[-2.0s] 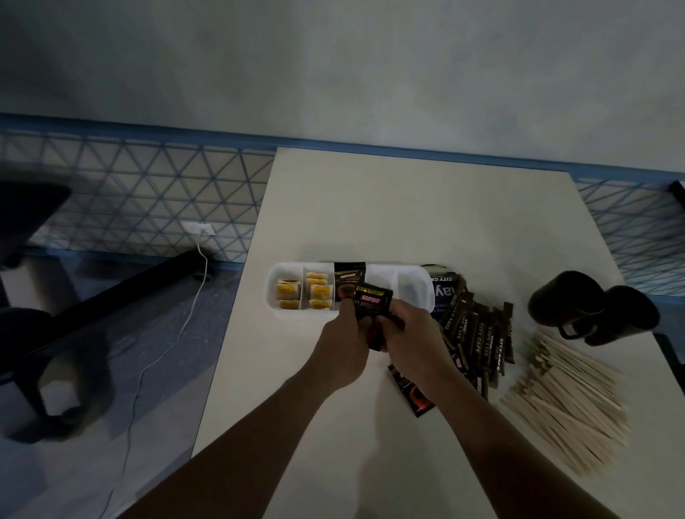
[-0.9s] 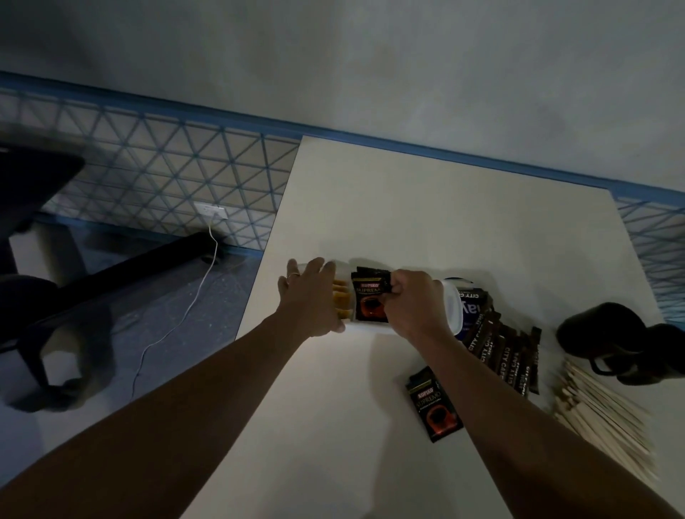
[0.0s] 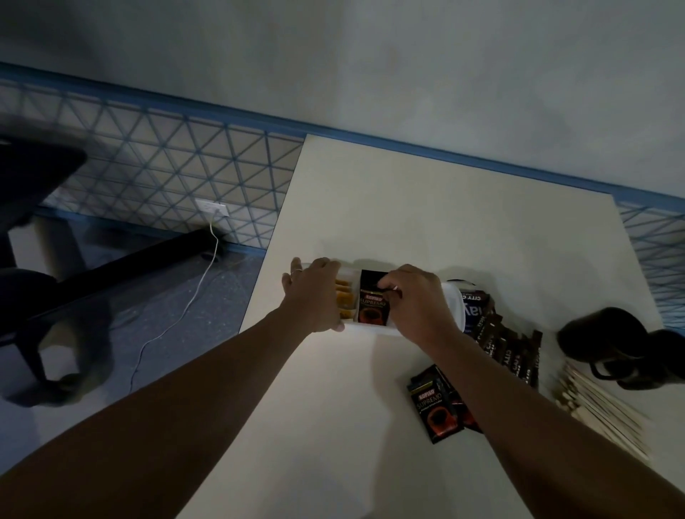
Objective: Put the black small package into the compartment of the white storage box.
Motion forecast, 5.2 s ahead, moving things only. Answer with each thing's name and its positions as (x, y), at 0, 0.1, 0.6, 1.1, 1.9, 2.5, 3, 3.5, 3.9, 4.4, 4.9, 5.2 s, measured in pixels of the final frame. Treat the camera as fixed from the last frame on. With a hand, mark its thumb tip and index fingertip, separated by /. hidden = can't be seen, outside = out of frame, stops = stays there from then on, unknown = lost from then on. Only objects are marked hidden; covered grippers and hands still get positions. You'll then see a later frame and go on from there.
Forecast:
small black coffee sachets: (436, 407) (436, 407) (436, 407) (436, 407) (436, 407) (447, 392) (440, 384) (432, 383) (417, 378) (411, 376) (398, 361) (393, 334)
left hand: (346, 326)/(336, 262) (346, 325)/(336, 262) (347, 326)/(336, 263) (347, 327)/(336, 263) (440, 366)/(432, 342) (438, 412)/(409, 374) (435, 411)/(419, 371) (431, 377)/(412, 392) (408, 353)/(396, 383) (428, 413)/(418, 370) (394, 366)/(393, 356) (391, 339)/(391, 333)
right hand: (392, 293)/(382, 286) (390, 296)/(385, 273) (374, 317)/(377, 270) (375, 312)/(378, 270) (475, 346)/(479, 332) (469, 394)/(486, 380) (441, 384)/(448, 368) (439, 376)/(439, 356) (422, 386)/(418, 359) (421, 367)/(418, 342) (413, 360)/(409, 340) (405, 345)/(402, 357)

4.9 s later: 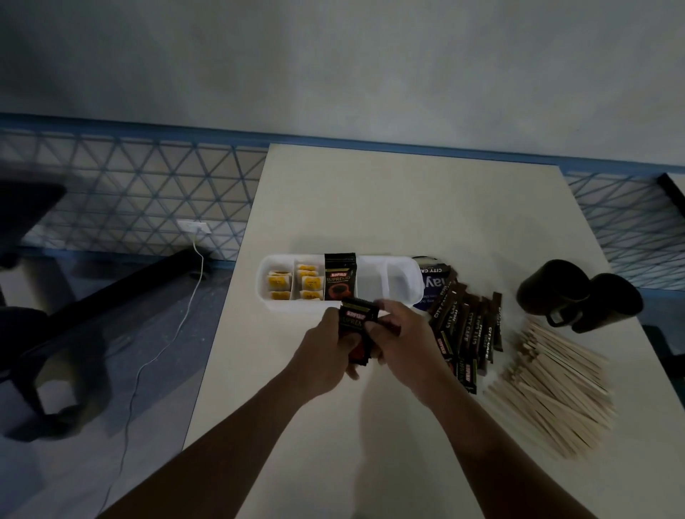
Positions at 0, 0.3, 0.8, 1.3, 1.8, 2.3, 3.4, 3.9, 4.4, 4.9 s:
small black coffee sachets: (358, 325) (348, 300) (344, 267) (336, 277) (338, 280) (338, 286) stops
left hand: (354, 330)/(354, 322) (348, 306)/(349, 302) (327, 287)/(305, 240) (316, 302)/(297, 246) (318, 303)/(299, 248) (317, 303)/(299, 249) (317, 302)/(297, 247) (315, 304)/(299, 249) (363, 281)/(366, 273) (421, 358)/(414, 320)
right hand: (372, 323)/(367, 307) (363, 311)/(358, 319) (357, 266)/(360, 276) (354, 275)/(353, 283) (351, 283)/(345, 279) (354, 283)/(348, 278) (332, 295)/(331, 251) (332, 292)/(334, 245) (403, 287)/(415, 266) (475, 368)/(479, 366)

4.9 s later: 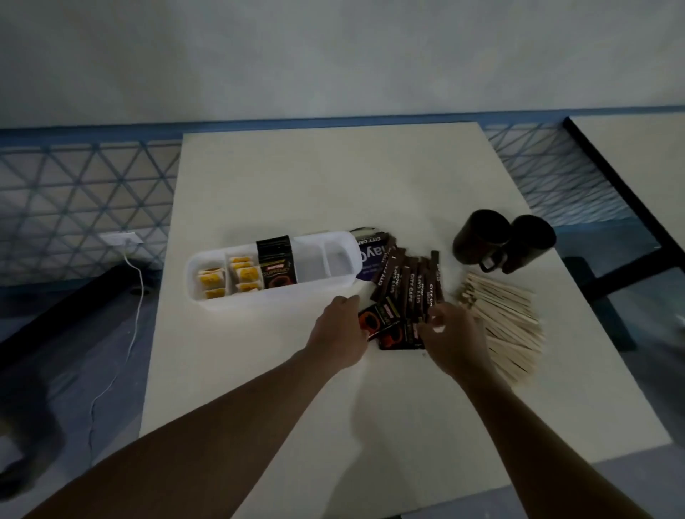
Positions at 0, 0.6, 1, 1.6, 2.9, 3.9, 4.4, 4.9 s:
small black coffee sachets: (387, 324) (391, 333) (376, 327) (318, 280) (280, 276) stops
left hand: (368, 326)/(357, 292) (382, 340)/(379, 319) (376, 331)/(366, 321) (306, 289)/(312, 283) (252, 297)/(219, 247) (252, 296)/(220, 248) (253, 287)/(224, 246) (312, 244)/(305, 229)
right hand: (420, 325)/(423, 322) (401, 334)/(404, 332) (387, 323)/(379, 328) (330, 293)/(324, 296) (296, 269)/(284, 271) (284, 263)/(275, 262) (288, 268)/(284, 253) (374, 284)/(368, 276)

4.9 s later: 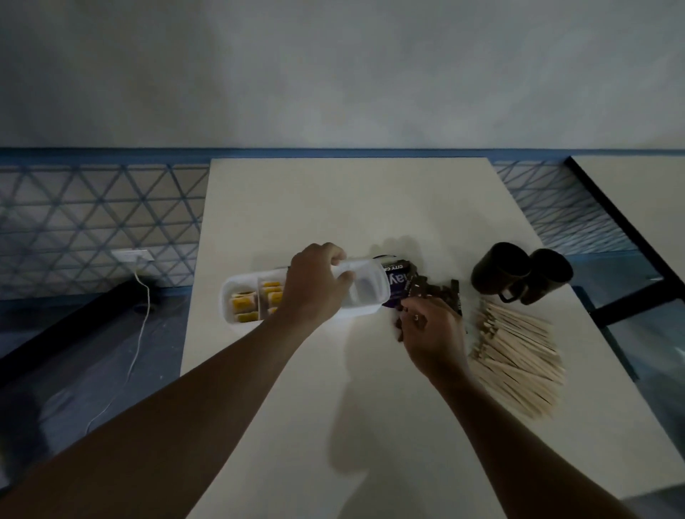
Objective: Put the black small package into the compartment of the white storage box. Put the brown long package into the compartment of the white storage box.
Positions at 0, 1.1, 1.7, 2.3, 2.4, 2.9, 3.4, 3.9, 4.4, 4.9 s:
bunch of long brown stick packets: hidden (416, 263) (424, 244) (425, 272) (424, 272) (424, 288) (434, 266) (428, 251) (352, 230) (332, 246)
bunch of long brown stick packets: hidden (457, 291) (463, 287) (458, 303) (456, 306) (458, 302) (479, 293) (461, 261) (392, 231) (359, 241)
left hand: (351, 272)/(344, 258) (392, 269)/(391, 264) (417, 255)/(414, 255) (408, 293)/(406, 296) (407, 294)/(405, 296) (413, 301)/(407, 306) (426, 286)/(417, 279) (431, 268)/(436, 263) (362, 231)/(366, 227) (340, 248)/(344, 249)
right hand: (407, 312)/(400, 304) (456, 301)/(459, 302) (457, 289)/(458, 297) (455, 318)/(458, 311) (451, 319)/(454, 316) (452, 310)/(452, 317) (468, 290)/(461, 301) (446, 261)/(433, 263) (377, 226)/(369, 230) (347, 236)/(339, 242)

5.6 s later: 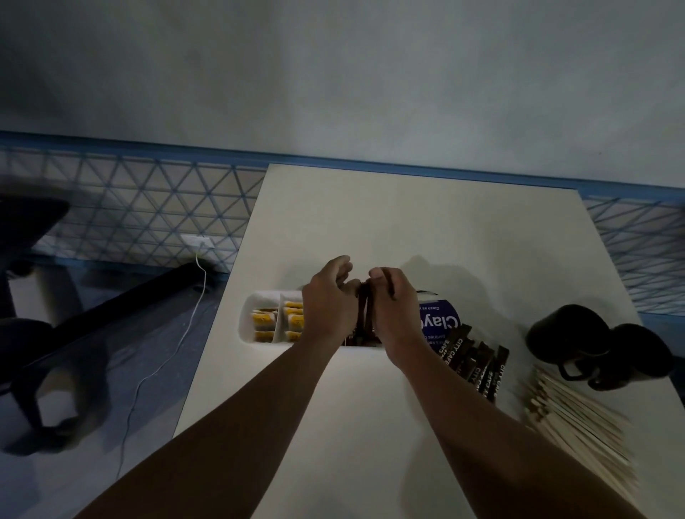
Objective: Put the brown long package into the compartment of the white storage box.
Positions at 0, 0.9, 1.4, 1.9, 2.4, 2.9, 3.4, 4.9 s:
bunch of long brown stick packets: (359, 312) (375, 314) (375, 314) (375, 314) (375, 314) (375, 314) (375, 314) hidden
bunch of long brown stick packets: (369, 307) (382, 313) (382, 313) (382, 313) (382, 313) (382, 313) (382, 313) hidden
bunch of long brown stick packets: hidden (442, 363) (442, 363) (442, 363) (462, 342) (458, 354) (448, 349) (346, 292)
bunch of long brown stick packets: hidden hidden (518, 408) (518, 408) (539, 379) (534, 365) (532, 367) (402, 290)
left hand: (353, 279)/(348, 253) (388, 308)/(386, 305) (364, 297)/(367, 288) (453, 319)/(453, 310) (453, 364)/(451, 346) (450, 361)/(439, 351) (447, 368)/(438, 365) (361, 300)/(369, 292)
right hand: (377, 267)/(368, 272) (466, 306)/(457, 304) (486, 335)/(478, 332) (512, 369)/(504, 366) (489, 381)/(501, 386) (489, 372)/(496, 379) (487, 373)/(493, 379) (382, 289)/(378, 284)

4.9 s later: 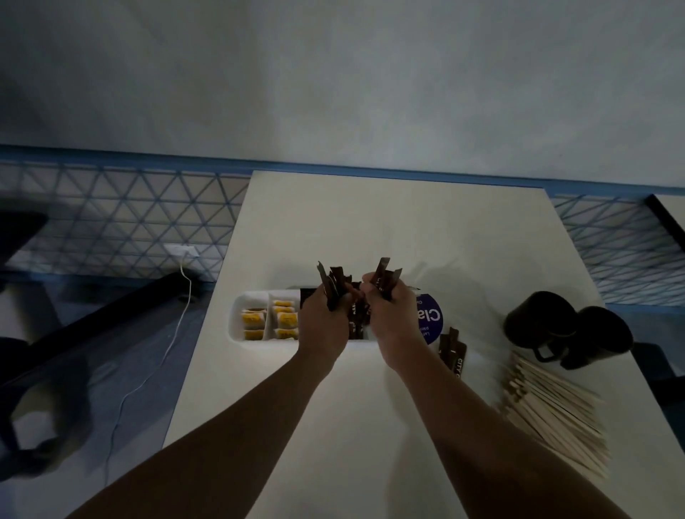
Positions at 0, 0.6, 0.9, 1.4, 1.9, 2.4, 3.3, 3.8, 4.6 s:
bunch of long brown stick packets: (333, 287) (341, 289) (337, 289) (340, 311) stops
bunch of long brown stick packets: (384, 280) (373, 288) (362, 296) (355, 311) stops
bunch of long brown stick packets: (446, 349) (446, 349) (446, 349) (446, 349) (446, 349) (446, 349) (446, 349) (449, 365) (425, 370)
left hand: (347, 294)/(354, 286) (350, 286)/(346, 270) (340, 289)/(339, 267) (354, 294)/(329, 268) (342, 285)/(344, 268) (350, 277)/(345, 257) (447, 370)/(437, 354) (445, 365)/(440, 365) (427, 378)/(418, 372)
right hand: (367, 283)/(363, 278) (361, 295)/(352, 286) (351, 303)/(348, 291) (360, 299)/(369, 285) (360, 294)/(356, 279) (369, 296)/(371, 277) (472, 365)/(473, 371) (448, 354)/(459, 363) (451, 356)/(449, 363)

